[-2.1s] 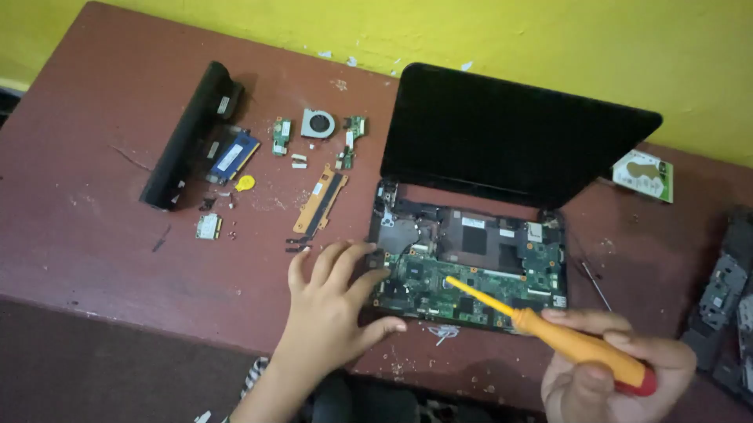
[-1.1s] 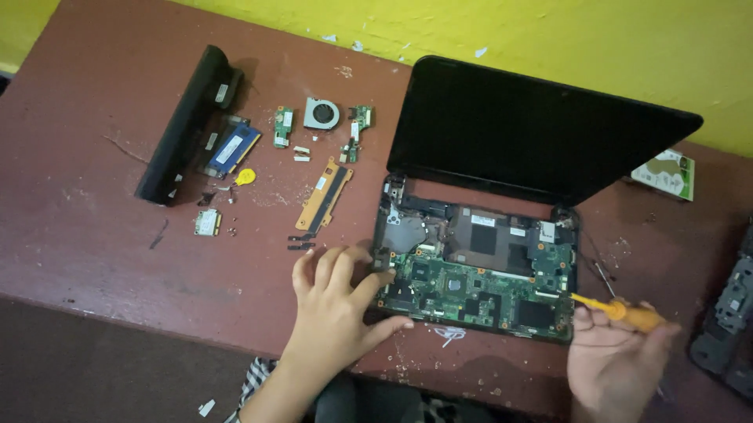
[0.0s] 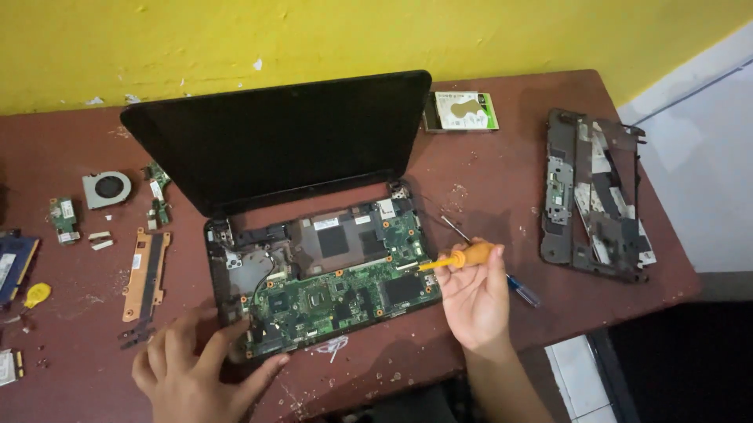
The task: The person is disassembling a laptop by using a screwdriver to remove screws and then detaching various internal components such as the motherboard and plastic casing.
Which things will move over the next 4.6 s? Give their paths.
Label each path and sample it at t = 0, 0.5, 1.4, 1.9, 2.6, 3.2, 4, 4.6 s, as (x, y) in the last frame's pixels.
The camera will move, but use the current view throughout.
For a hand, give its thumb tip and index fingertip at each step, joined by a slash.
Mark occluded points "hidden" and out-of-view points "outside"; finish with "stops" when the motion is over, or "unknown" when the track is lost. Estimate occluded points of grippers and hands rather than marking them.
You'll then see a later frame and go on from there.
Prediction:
yellow screwdriver with red cap: (460, 258) (461, 258) (464, 256) (462, 258) (462, 257) (274, 345) (180, 413) (156, 407)
left hand: (281, 357)/(236, 333) (279, 358)/(241, 332) (280, 362)/(241, 335) (279, 361)/(240, 327) (277, 362)/(233, 315) (271, 365)/(233, 338) (257, 370)/(228, 346) (255, 361)/(211, 322)
right hand: (497, 249)/(475, 243) (498, 249)/(472, 248) (498, 248)/(474, 245) (495, 248)/(470, 246) (497, 249)/(472, 246) (293, 349)/(296, 307) outside/(158, 407) (179, 406)/(131, 417)

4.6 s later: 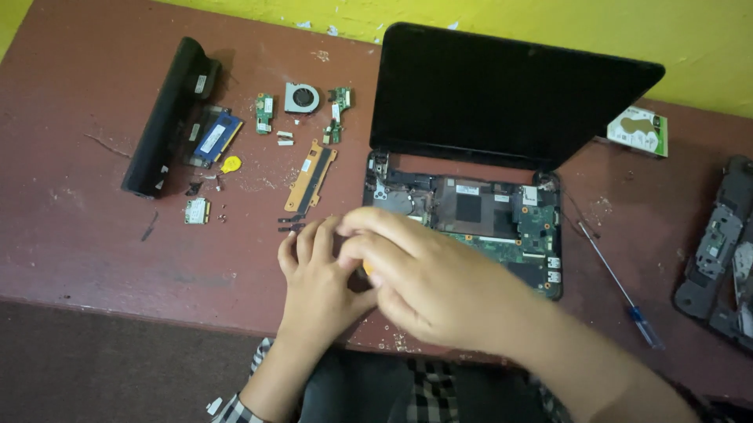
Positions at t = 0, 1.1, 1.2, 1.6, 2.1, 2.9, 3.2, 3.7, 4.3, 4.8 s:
yellow screwdriver with red cap: (368, 268) (377, 289) (378, 286) (381, 274) (377, 266) hidden hidden (375, 263) (372, 271) (369, 278)
left hand: (386, 281)/(362, 234) (373, 271)/(372, 239) (382, 276)/(373, 238) (396, 279)/(374, 246) (399, 284)/(364, 235) (394, 286)/(373, 253) (394, 287)/(378, 247) (404, 290)/(380, 248) (370, 279)/(370, 243) (378, 279)/(373, 236)
right hand: (384, 275)/(350, 267) (358, 307)/(340, 295) (347, 304)/(361, 298) (366, 297)/(360, 283) (365, 282)/(349, 283) (344, 288)/(369, 275) (363, 284)/(339, 281) (360, 277)/(366, 283) (350, 299)/(357, 285) (346, 312)/(374, 284)

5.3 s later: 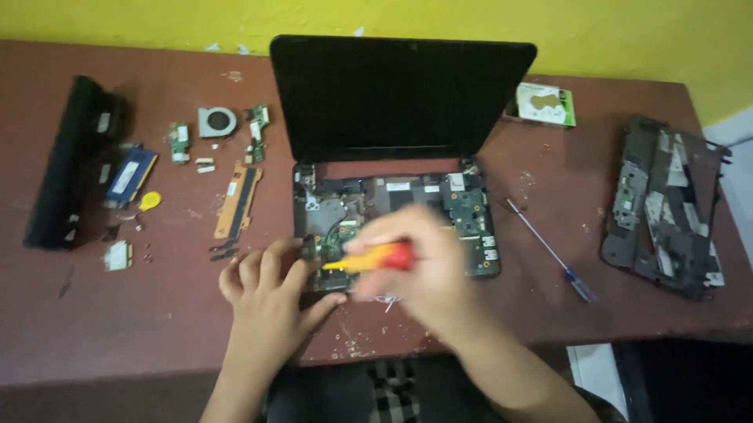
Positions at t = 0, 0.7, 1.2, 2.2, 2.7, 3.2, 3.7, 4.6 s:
yellow screwdriver with red cap: (369, 260) (658, 188) (586, 220) (362, 321) (383, 311) (397, 331) (425, 346) (424, 345)
black plastic palmrest casing: (665, 206) (652, 192) (603, 199) (435, 225) (411, 231) (389, 229) stops
left hand: (342, 298)/(311, 271) (344, 295)/(314, 293) (340, 290)/(310, 282) (338, 294)/(306, 282) (307, 292)/(309, 281) (294, 280)/(290, 285) (301, 277)/(296, 281) (304, 276)/(294, 277)
right hand: (363, 283)/(373, 246) (609, 188)/(644, 187) unknown

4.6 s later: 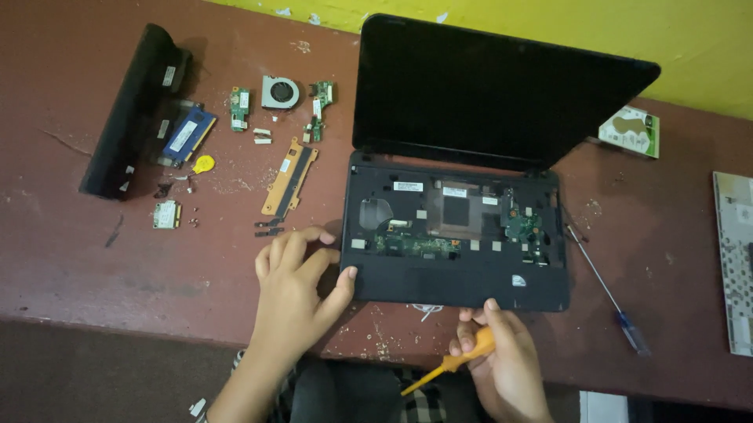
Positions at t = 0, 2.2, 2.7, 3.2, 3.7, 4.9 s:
yellow screwdriver with red cap: (455, 361) hidden hidden hidden (537, 325) (545, 317)
black plastic palmrest casing: (453, 234) hidden hidden hidden (647, 271) (647, 271)
left hand: (350, 270)/(338, 268) (364, 277)/(354, 256) (363, 274)/(356, 257) (361, 276)/(354, 259) (357, 276)/(353, 248) (162, 236)/(159, 222)

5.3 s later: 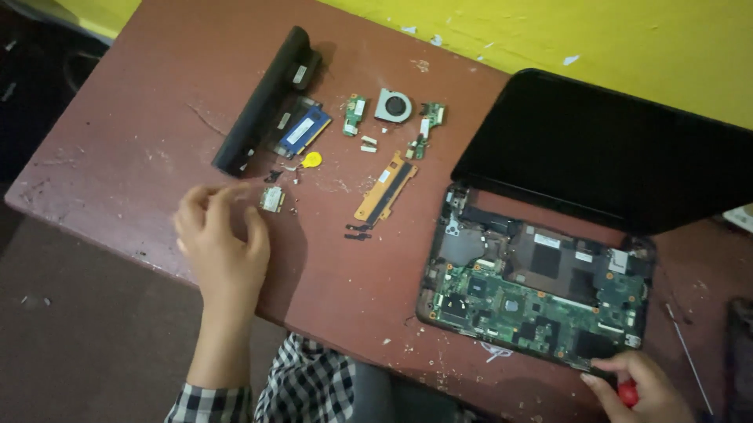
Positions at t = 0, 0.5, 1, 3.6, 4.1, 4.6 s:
yellow screwdriver with red cap: (628, 392) (632, 395) (628, 393) hidden hidden outside
tiny screw: hidden hidden hidden outside outside (508, 379)
left hand: (252, 211)/(250, 195) (282, 216)/(280, 202) (278, 213)/(278, 212) outside/(511, 418) outside (566, 418)/(554, 376)

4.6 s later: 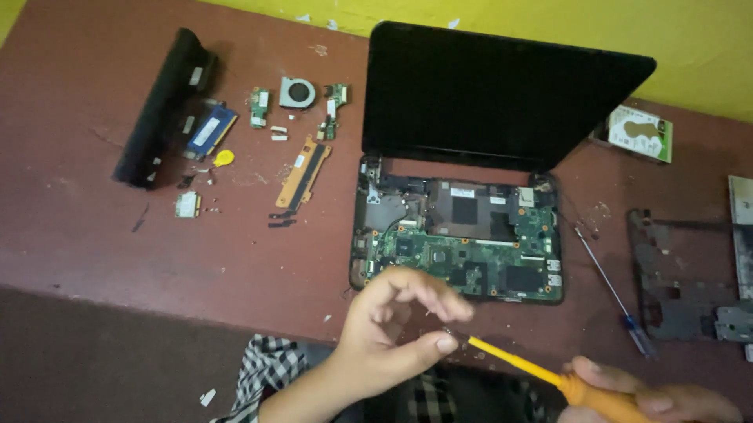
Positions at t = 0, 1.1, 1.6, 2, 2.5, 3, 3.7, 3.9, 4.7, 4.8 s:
yellow screwdriver with red cap: (571, 387) (546, 307) (530, 305) (539, 301) (544, 297) (532, 300) (540, 286) (530, 291) (528, 301) (540, 307)
left hand: (454, 337)/(438, 302) (435, 298)/(439, 294) (433, 298)/(436, 295) (433, 297)/(438, 295) (433, 298)/(438, 295) (434, 298)/(439, 295) (435, 297)/(437, 294) (434, 297)/(438, 294) (429, 299)/(437, 295) (429, 300)/(437, 295)
right hand: (688, 420)/(626, 396) (548, 314)/(570, 321) (532, 314)/(544, 306) (551, 302)/(548, 288) (560, 299)/(558, 295) (537, 305)/(539, 301) (581, 294)/(542, 261) (540, 308)/(546, 299) (550, 318)/(535, 292) (569, 328)/(542, 296)

